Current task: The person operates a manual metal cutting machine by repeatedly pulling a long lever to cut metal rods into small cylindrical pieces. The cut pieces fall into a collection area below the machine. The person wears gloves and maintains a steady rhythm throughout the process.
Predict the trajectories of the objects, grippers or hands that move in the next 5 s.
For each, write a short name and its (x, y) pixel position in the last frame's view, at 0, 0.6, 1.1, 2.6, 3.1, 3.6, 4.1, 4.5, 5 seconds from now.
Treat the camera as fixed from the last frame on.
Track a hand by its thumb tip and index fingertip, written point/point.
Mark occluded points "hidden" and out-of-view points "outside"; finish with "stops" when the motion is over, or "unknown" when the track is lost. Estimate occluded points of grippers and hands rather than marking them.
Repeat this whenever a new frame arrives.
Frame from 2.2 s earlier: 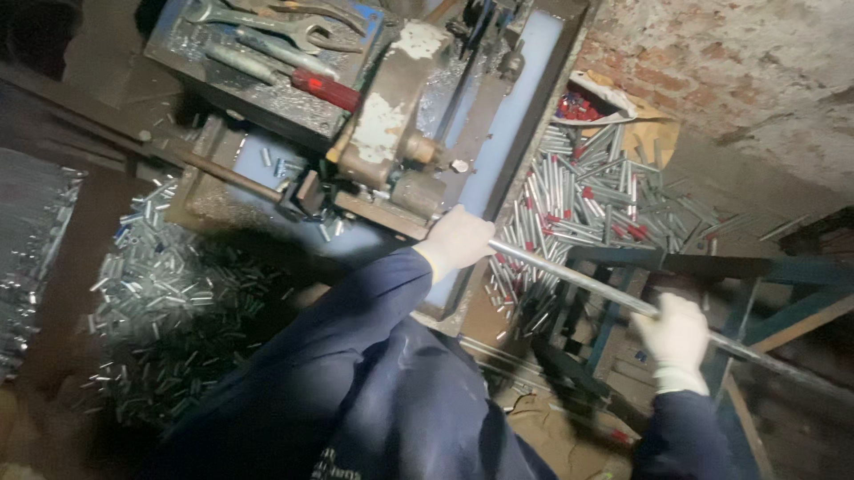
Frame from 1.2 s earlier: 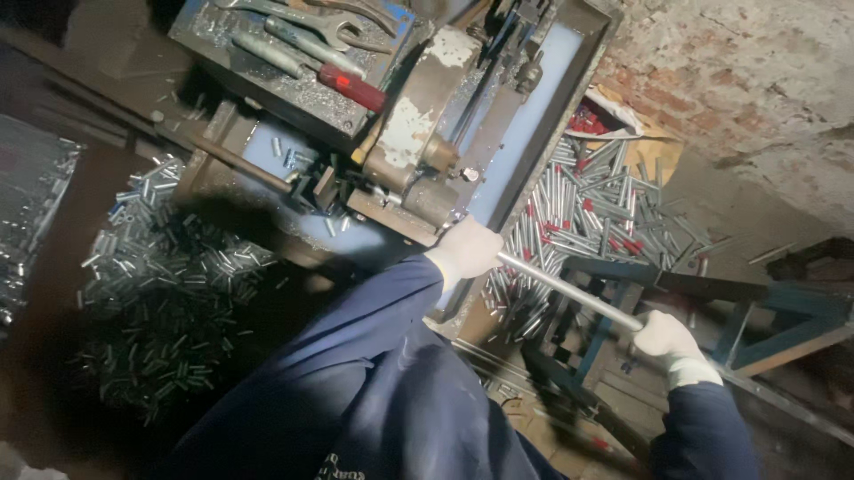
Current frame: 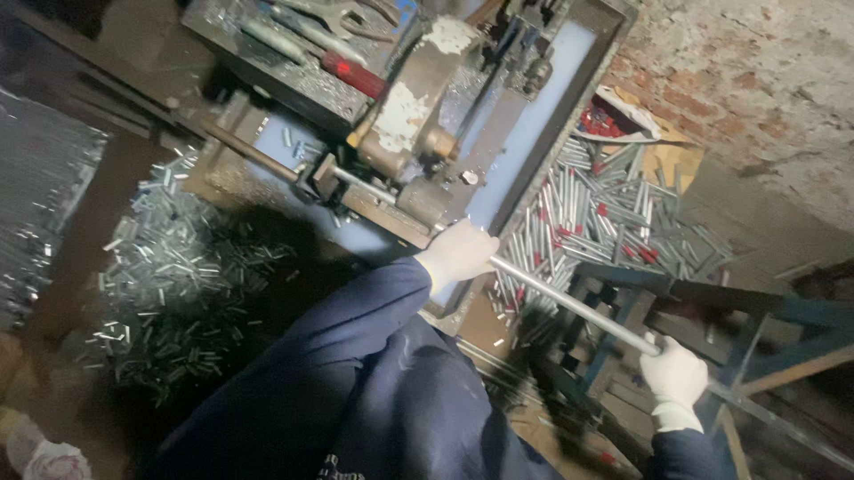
right hand: (650, 337)/(654, 354) (651, 354)/(666, 356) (660, 354)/(670, 359) (645, 342)/(647, 344) (657, 342)/(665, 338) (653, 358)/(659, 362) (650, 352)/(656, 358) (648, 356)/(660, 357) (659, 353)/(670, 359)

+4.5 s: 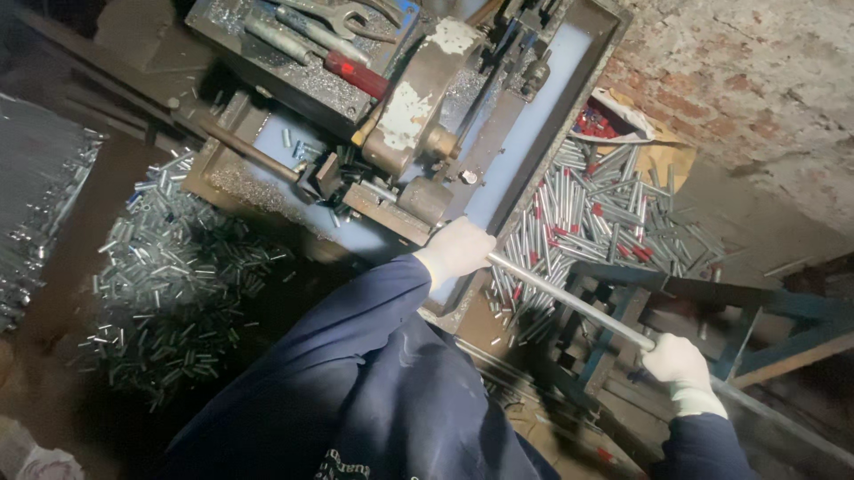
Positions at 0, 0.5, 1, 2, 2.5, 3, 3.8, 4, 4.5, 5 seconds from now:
right hand: (644, 352)/(655, 353) (654, 349)/(665, 355) (649, 335)/(659, 338) (630, 335)/(634, 337) (635, 330)/(636, 318) (662, 361)/(678, 364) (641, 353)/(649, 350) (639, 352)/(657, 351) (657, 356)/(669, 358) (662, 346)/(663, 326)

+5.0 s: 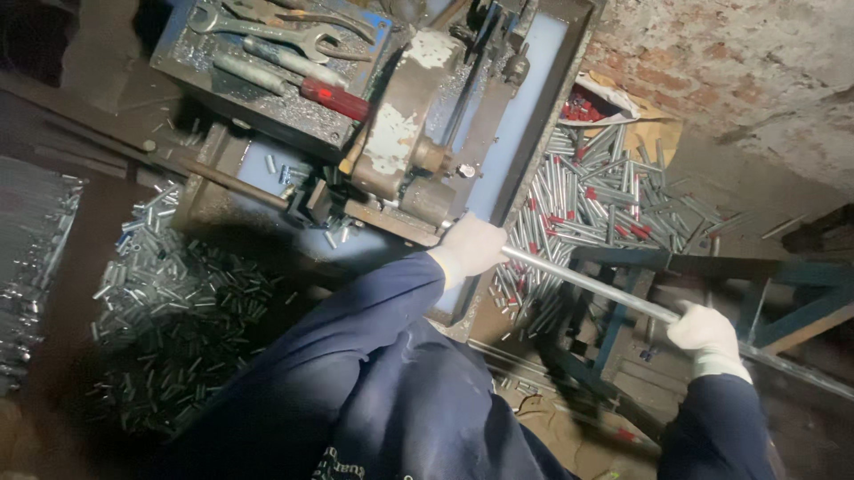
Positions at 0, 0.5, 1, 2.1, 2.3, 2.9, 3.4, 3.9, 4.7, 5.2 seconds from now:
long metal rod: (607, 292) (612, 313) (616, 299) (606, 304) stops
left hand: (509, 261)/(490, 254) (497, 273)/(485, 259) (505, 263)/(493, 256) (495, 258)/(480, 255) (496, 261)/(485, 252) stops
right hand: (676, 326)/(674, 305) (630, 328)/(645, 317) (648, 321)/(648, 322) (670, 338)/(683, 336) (656, 335)/(669, 332) (651, 312)/(656, 329) (650, 326)/(670, 329) (658, 323)/(671, 332) (634, 313)/(645, 313) (623, 323)/(636, 329)

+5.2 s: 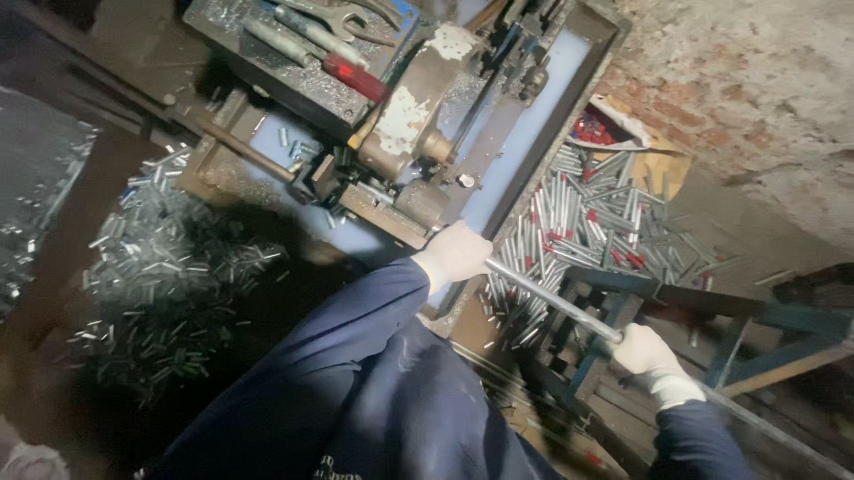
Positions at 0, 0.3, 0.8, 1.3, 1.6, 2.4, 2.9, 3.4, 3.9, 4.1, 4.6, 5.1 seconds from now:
right hand: (604, 345)/(617, 353) (616, 337)/(625, 342) (624, 333)/(628, 327) (653, 370)/(669, 374) (641, 354)/(653, 363) (646, 358)/(658, 363) (648, 347)/(656, 335) (618, 340)/(630, 348) (631, 351)/(639, 348) (631, 347)/(633, 343) (626, 338)/(634, 336) (652, 369)/(665, 369)

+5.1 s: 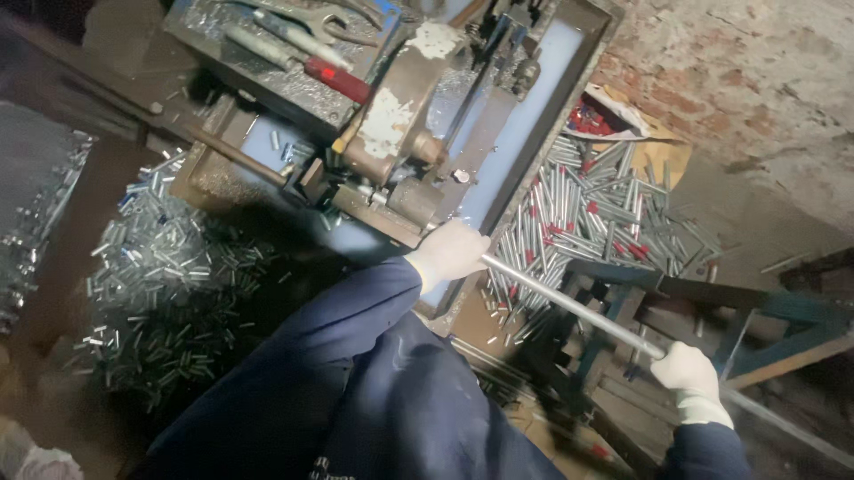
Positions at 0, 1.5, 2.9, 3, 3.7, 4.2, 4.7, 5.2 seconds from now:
right hand: (656, 362)/(669, 361) (634, 345)/(655, 354) (623, 334)/(632, 336) (623, 336)/(628, 334) (658, 363)/(666, 360) (647, 356)/(661, 362) (639, 335)/(644, 346) (638, 348)/(655, 355)

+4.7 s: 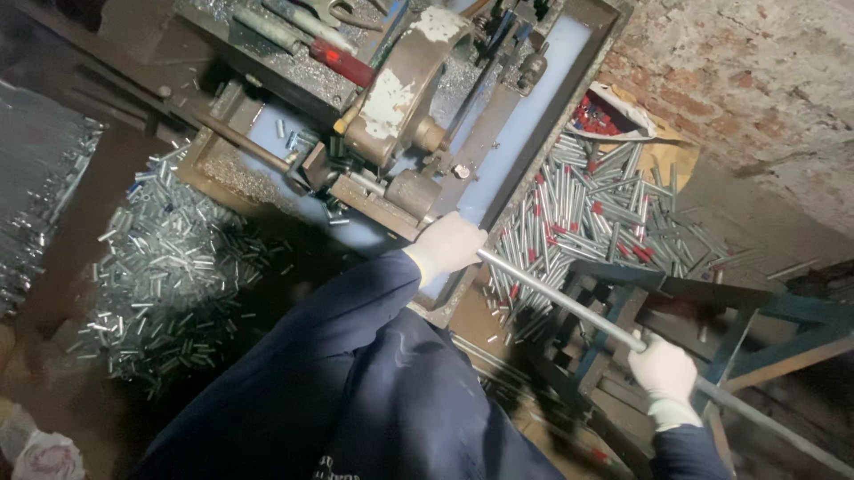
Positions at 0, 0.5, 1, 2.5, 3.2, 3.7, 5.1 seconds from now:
long metal rod: (595, 320) (594, 317) (592, 311) (599, 307) (594, 315) (596, 320) (593, 302)
right hand: (636, 334)/(640, 346) (634, 347)/(651, 355) (645, 353)/(657, 356) (624, 338)/(631, 337) (662, 360)/(672, 344) (641, 347)/(651, 354) (651, 348)/(657, 347)

